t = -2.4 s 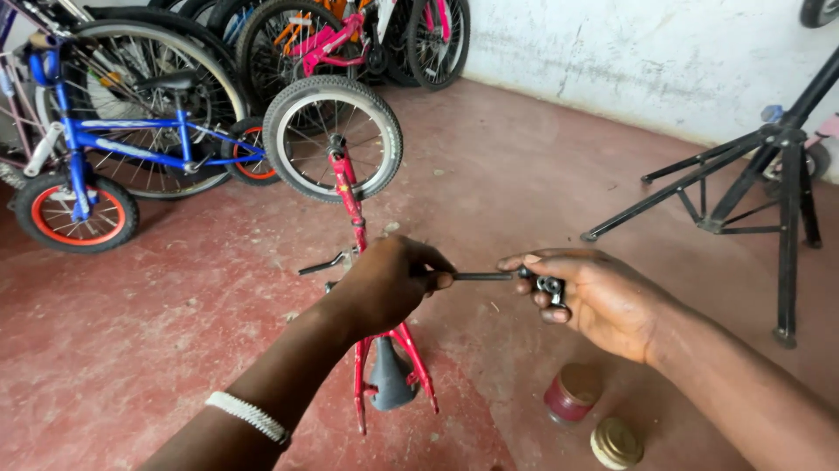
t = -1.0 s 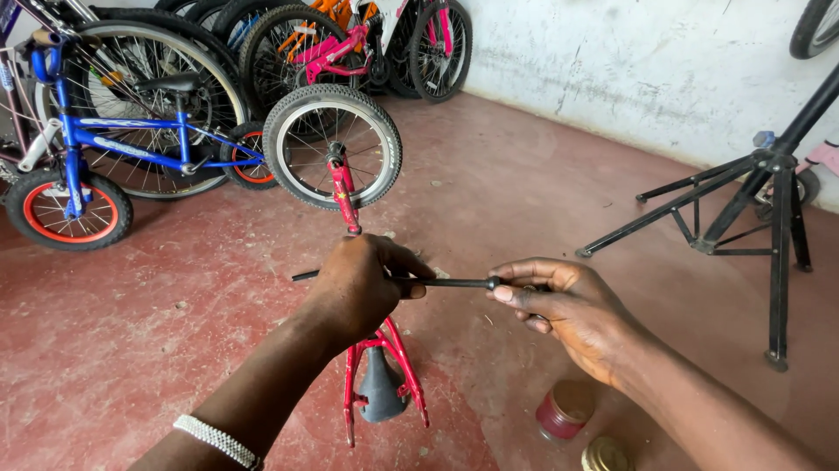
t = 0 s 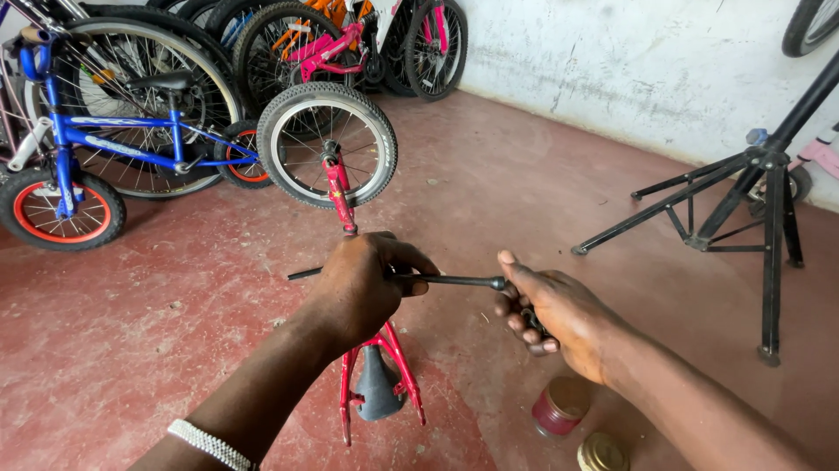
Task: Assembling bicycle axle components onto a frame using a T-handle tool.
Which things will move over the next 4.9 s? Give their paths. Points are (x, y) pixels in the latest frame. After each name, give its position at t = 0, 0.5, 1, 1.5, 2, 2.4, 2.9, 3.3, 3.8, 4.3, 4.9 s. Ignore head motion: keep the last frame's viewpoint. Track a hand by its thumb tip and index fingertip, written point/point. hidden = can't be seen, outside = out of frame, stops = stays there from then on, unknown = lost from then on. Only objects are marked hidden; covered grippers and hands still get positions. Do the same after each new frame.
black metal axle rod: (437, 279) (436, 298) (440, 287) (436, 283) (441, 296) (446, 296) (440, 291) (443, 294) (446, 292) (440, 295) (447, 285)
handful of metal nuts and washers: (531, 319) (521, 318) (529, 325) (526, 322) (533, 325) (535, 324) (534, 322) (538, 319) (538, 320) (528, 332) (521, 341)
left hand: (424, 288)/(433, 278) (415, 313)/(425, 306) (428, 300)/(433, 287) (423, 298)/(431, 283) (424, 312)/(427, 300) (415, 309)/(428, 316) (421, 309)/(422, 294) (429, 313)/(429, 302) (429, 306)/(431, 303) (427, 310)/(427, 301) (438, 297)/(427, 293)
right hand: (500, 255)/(503, 312) (490, 274)/(494, 304) (506, 256)/(497, 305) (493, 261)/(494, 302) (495, 272)/(504, 311) (494, 277)/(499, 310) (491, 271)/(500, 307) (494, 268)/(505, 303) (497, 272)/(503, 304) (513, 309)/(509, 313) (498, 317)/(492, 327)

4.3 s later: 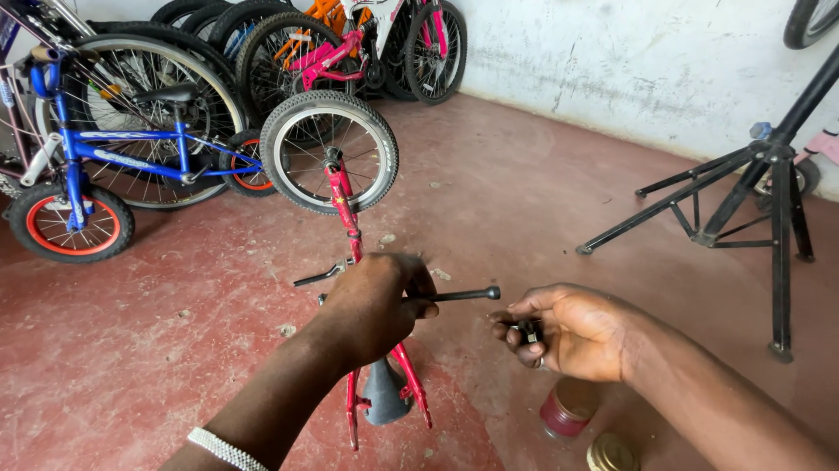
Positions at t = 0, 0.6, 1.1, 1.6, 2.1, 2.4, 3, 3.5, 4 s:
black metal axle rod: (439, 297) (446, 287) (447, 297) (447, 299) (449, 302) (450, 310) (457, 302) (452, 298) (461, 300)
left hand: (426, 313)/(426, 304) (437, 299)/(426, 296) (437, 313)/(439, 304) (434, 313)/(439, 305) (439, 318)/(442, 307) (437, 325)/(444, 313) (427, 310)/(438, 315) (439, 310)/(444, 306) (437, 321)/(449, 319)
right hand: (512, 309)/(509, 314) (498, 318)/(492, 328) (507, 300)/(503, 303) (511, 327)/(511, 315) (516, 318)/(508, 310) (516, 282)/(505, 294) (498, 287)/(503, 301) (499, 272)/(512, 319) (494, 278)/(504, 316)

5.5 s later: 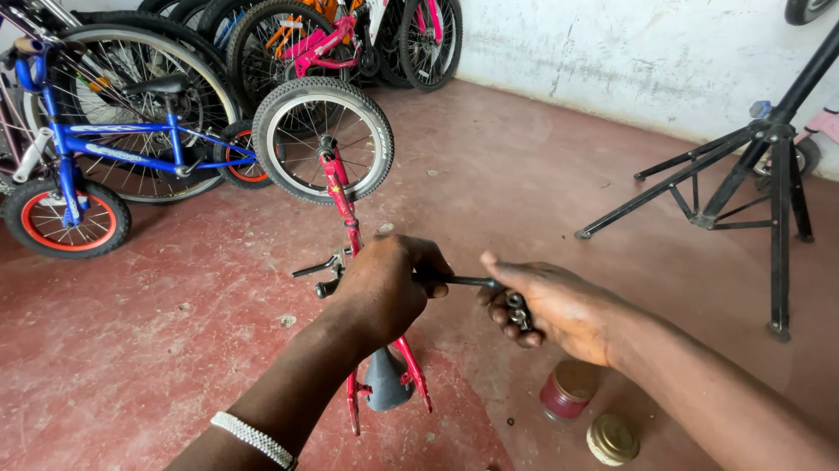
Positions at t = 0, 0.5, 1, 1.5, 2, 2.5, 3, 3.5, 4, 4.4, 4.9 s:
black metal axle rod: (452, 279) (451, 284) (455, 284) (451, 286) (454, 292) (463, 299) (464, 296) (459, 293) (460, 295) (460, 287) (463, 286)
handful of metal nuts and washers: (518, 311) (520, 309) (532, 315) (525, 317) (535, 317) (530, 308) (530, 303) (528, 304) (526, 305) (524, 306) (538, 316)
left hand: (425, 290)/(446, 289) (435, 296)/(446, 291) (445, 296)/(453, 288) (442, 298)/(448, 293) (437, 299)/(448, 299) (438, 314)/(456, 319) (441, 306)/(455, 317) (460, 307)/(452, 288) (446, 312)/(451, 297) (437, 294)/(449, 297) (439, 293)/(458, 295)
right hand: (484, 252)/(486, 297) (481, 268)/(491, 296) (492, 260)/(503, 307) (485, 256)/(492, 302) (492, 272)/(500, 304) (492, 263)/(505, 305) (498, 261)/(511, 299) (498, 257)/(511, 296) (500, 266)/(518, 301) (495, 279)/(495, 279) (501, 262)/(503, 303)

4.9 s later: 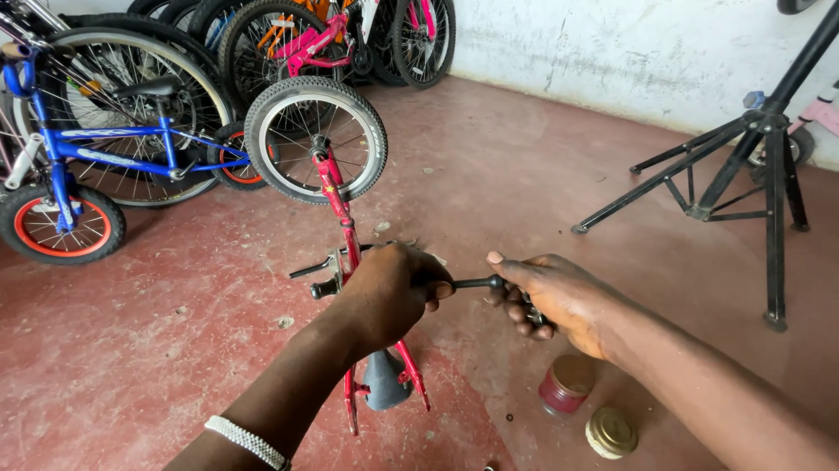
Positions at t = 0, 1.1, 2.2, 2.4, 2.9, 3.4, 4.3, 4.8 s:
handful of metal nuts and washers: (532, 311) (526, 307) (511, 307) (518, 304) hidden hidden hidden (523, 309)
left hand: (434, 291)/(452, 293) (440, 290)/(450, 284) (440, 300)/(440, 279) (437, 300)/(450, 301) (444, 297)/(455, 283) (450, 310)/(446, 281) (464, 307)/(455, 302) (436, 306)/(450, 310)
right hand: (494, 258)/(497, 300) (488, 264)/(497, 300) (475, 274)/(478, 287) (478, 269)/(483, 294) (486, 259)/(492, 301) (490, 261)/(498, 297) (489, 267)/(506, 300) (481, 269)/(492, 295)

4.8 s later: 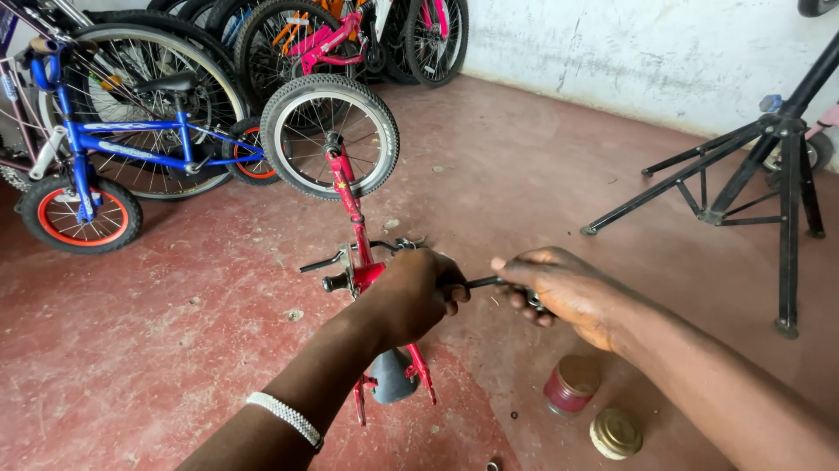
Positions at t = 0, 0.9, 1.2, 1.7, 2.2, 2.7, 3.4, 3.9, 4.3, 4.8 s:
black metal axle rod: (471, 284) (465, 278) (466, 280) (464, 279) (473, 286) (476, 288) (484, 301) stops
left hand: (447, 297)/(461, 302) (451, 291)/(460, 283) (446, 293)/(457, 283) (454, 289)/(460, 280) (452, 302)/(462, 300) (450, 308)/(471, 315) (479, 317)/(476, 315) (471, 319)/(480, 320) (485, 317)/(478, 311) (489, 323)/(470, 304)
right hand: (494, 262)/(503, 288) (496, 253)/(512, 304) (489, 259)/(496, 298) (494, 249)/(499, 298) (493, 258)/(507, 288) (500, 248)/(518, 288) (491, 261)/(519, 302) stops

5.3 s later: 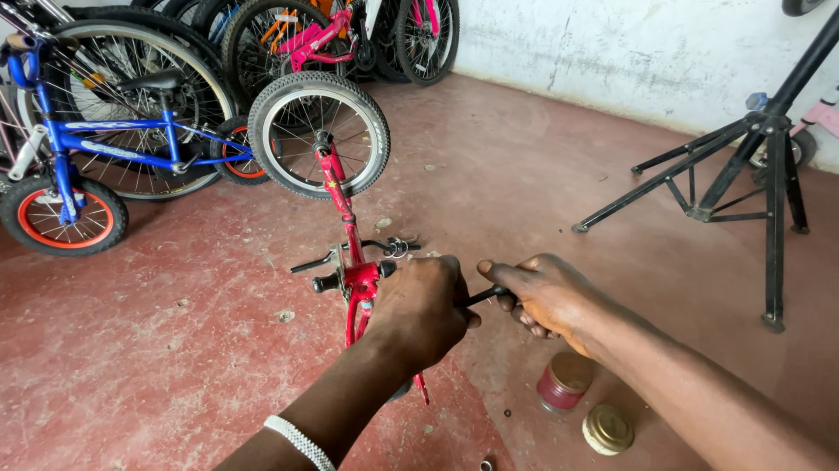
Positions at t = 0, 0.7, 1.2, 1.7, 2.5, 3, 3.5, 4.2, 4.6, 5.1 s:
black metal axle rod: (471, 301) (477, 309) (472, 322) (476, 303) (476, 301) (471, 301) (464, 302) (459, 286) (452, 280) (451, 282)
left hand: (460, 317)/(454, 306) (479, 331)/(467, 323) (492, 345)/(470, 331) (483, 323)/(468, 322) (471, 324)/(476, 325) (480, 318)/(461, 315) (464, 320)/(458, 309) (447, 298)/(445, 287) stops
right hand: (484, 271)/(506, 307) (487, 268)/(508, 308) (483, 271)/(507, 309) (484, 266)/(504, 307) (485, 270)/(501, 304) (493, 268)/(509, 300) (496, 269)/(508, 300) (490, 264)/(496, 287) (489, 254)/(497, 297) (482, 252)/(487, 301)

